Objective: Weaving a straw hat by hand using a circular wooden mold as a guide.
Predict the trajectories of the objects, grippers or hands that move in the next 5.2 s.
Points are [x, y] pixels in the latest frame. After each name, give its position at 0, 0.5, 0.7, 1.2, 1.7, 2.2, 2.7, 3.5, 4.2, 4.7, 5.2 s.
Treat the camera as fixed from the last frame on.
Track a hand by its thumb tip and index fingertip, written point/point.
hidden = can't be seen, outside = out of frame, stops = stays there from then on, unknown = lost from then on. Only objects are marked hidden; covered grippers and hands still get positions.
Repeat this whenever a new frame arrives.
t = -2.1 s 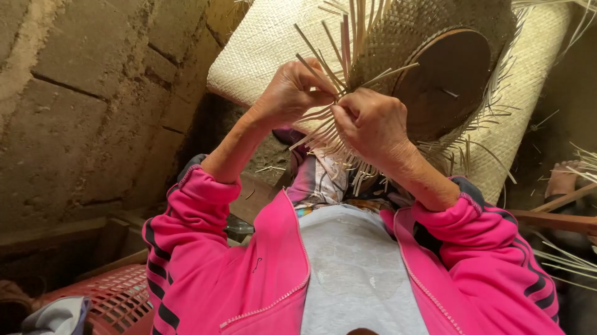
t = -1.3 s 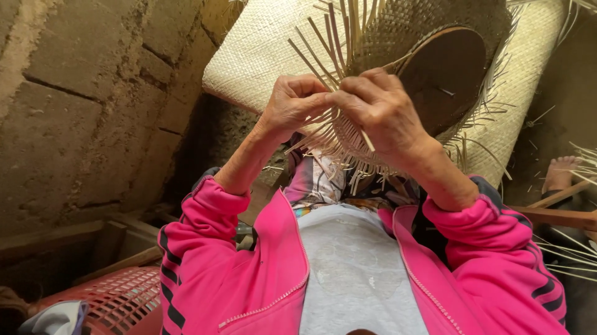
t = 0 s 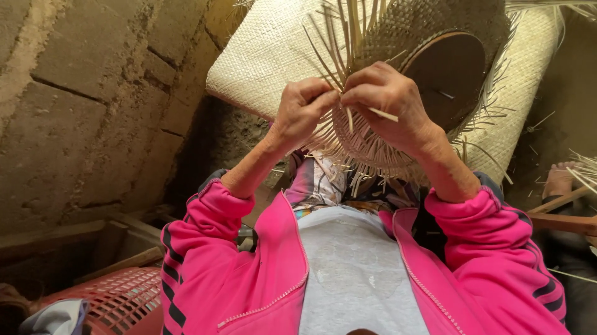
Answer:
woven straw hat on round wooden mold: [427, 74] [429, 75] [430, 74] [429, 73] [430, 78] [430, 76] [437, 86] [436, 92] [428, 87] stops
left hand: [337, 94]/[330, 108] [343, 95]/[336, 101] [343, 97]/[344, 93] [345, 90]/[345, 95] [351, 98]/[345, 105] [353, 120]/[346, 129] [351, 130]/[349, 135] [355, 128]/[353, 129] [345, 124]/[342, 120] [354, 130]/[345, 126] [343, 121]/[341, 128]
right hand: [345, 96]/[343, 102] [344, 75]/[342, 79] [348, 80]/[341, 78] [349, 102]/[348, 106] [424, 94]/[436, 115] [450, 79]/[443, 102] [455, 95]/[448, 118] [351, 149]/[355, 150] [351, 140]/[344, 133] [354, 131]/[345, 123] [318, 159]/[316, 158]

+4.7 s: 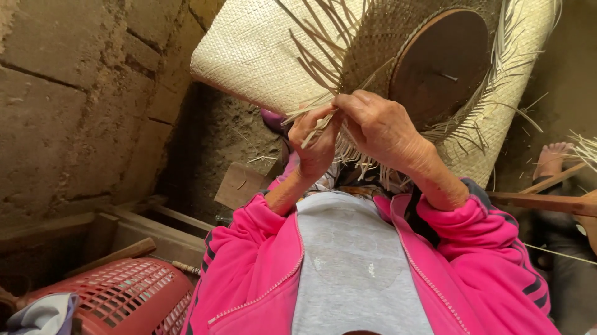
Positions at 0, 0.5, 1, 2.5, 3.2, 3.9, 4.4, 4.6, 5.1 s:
left hand: [345, 111]/[336, 107] [334, 102]/[331, 110] [332, 117]/[332, 109] [334, 111]/[332, 110] [336, 110]/[336, 109] [334, 103]/[334, 114] [340, 104]/[329, 118] [337, 104]/[339, 99] [339, 98]/[339, 99]
right hand: [345, 112]/[335, 104] [308, 142]/[307, 141] [326, 118]/[336, 119] [333, 113]/[328, 113] [320, 109]/[329, 102] [342, 106]/[345, 110] [341, 91]/[340, 92] [335, 96]/[337, 95] [344, 112]/[347, 114]

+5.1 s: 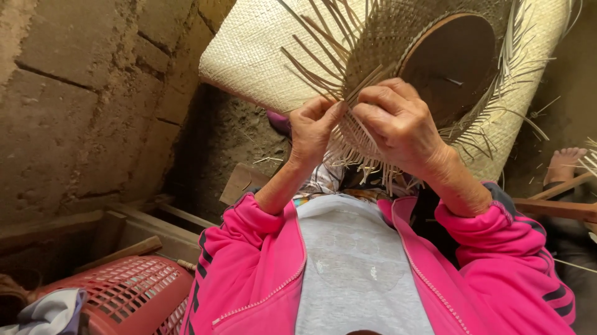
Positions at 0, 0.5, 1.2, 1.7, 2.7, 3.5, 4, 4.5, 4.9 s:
left hand: [347, 101]/[346, 102] [345, 105]/[335, 100] [337, 101]/[330, 108] [341, 113]/[341, 102] [336, 109]/[336, 109] [339, 108]/[341, 107] [341, 107]/[345, 104] [341, 104]/[345, 102] [340, 103]/[339, 108]
right hand: [352, 116]/[355, 117] [351, 105]/[342, 98] [313, 149]/[299, 139] [329, 122]/[350, 125] [338, 107]/[332, 104] [329, 107]/[334, 105] [335, 98]/[341, 98] [340, 100]/[340, 102] [341, 106]/[340, 105]

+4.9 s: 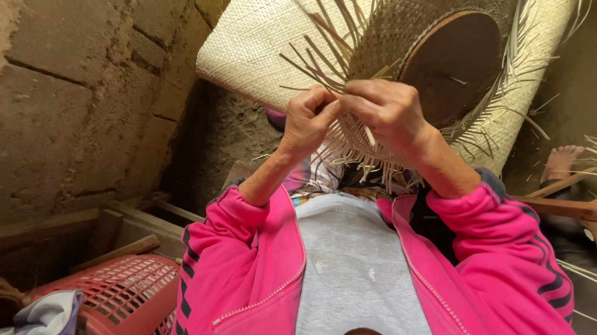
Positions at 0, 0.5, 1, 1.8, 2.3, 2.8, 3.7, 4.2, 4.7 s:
left hand: [341, 100]/[339, 105] [346, 103]/[345, 97] [343, 98]/[344, 99] [348, 100]/[338, 92] [342, 99]/[334, 100] [338, 105]/[337, 100] stops
right hand: [342, 104]/[340, 103] [354, 90]/[339, 89] [353, 102]/[360, 116] [348, 100]/[342, 90] [344, 111]/[345, 110] [344, 114]/[337, 112] [361, 77]/[371, 80] [331, 94]/[331, 92] [333, 92]/[326, 89]

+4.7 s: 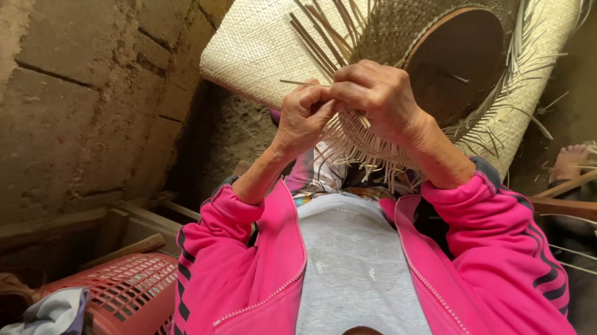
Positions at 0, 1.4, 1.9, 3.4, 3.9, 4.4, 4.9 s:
left hand: [343, 100]/[337, 104] [345, 98]/[349, 95] [347, 92]/[338, 85] [338, 100]/[341, 93] [339, 98]/[334, 103] [337, 99]/[337, 97] [340, 95]/[330, 104]
right hand: [332, 91]/[326, 89] [340, 90]/[343, 94] [353, 96]/[340, 92] [336, 104]/[344, 110] [386, 63]/[384, 61] [330, 94]/[335, 94] [355, 82]/[333, 83]

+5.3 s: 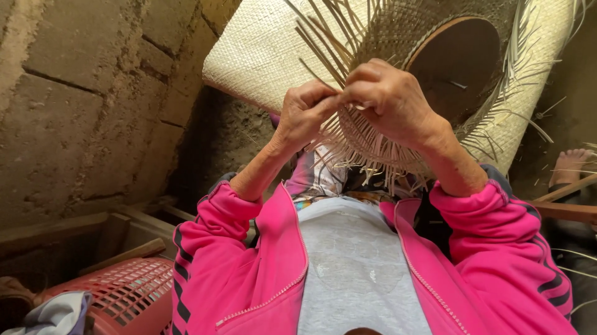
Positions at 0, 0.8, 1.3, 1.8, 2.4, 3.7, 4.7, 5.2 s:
left hand: [346, 99]/[343, 100] [348, 97]/[352, 88] [353, 95]/[346, 101] [347, 92]/[347, 89] [352, 97]/[339, 90] [334, 99]/[342, 92] [336, 97]/[342, 95] [345, 96]/[344, 98]
right hand: [361, 97]/[341, 97] [345, 90]/[345, 86] [343, 117]/[351, 118] [353, 123]/[345, 120] [353, 101]/[345, 93] [343, 92]/[351, 94] [338, 104]/[334, 104] [331, 90]/[334, 89]

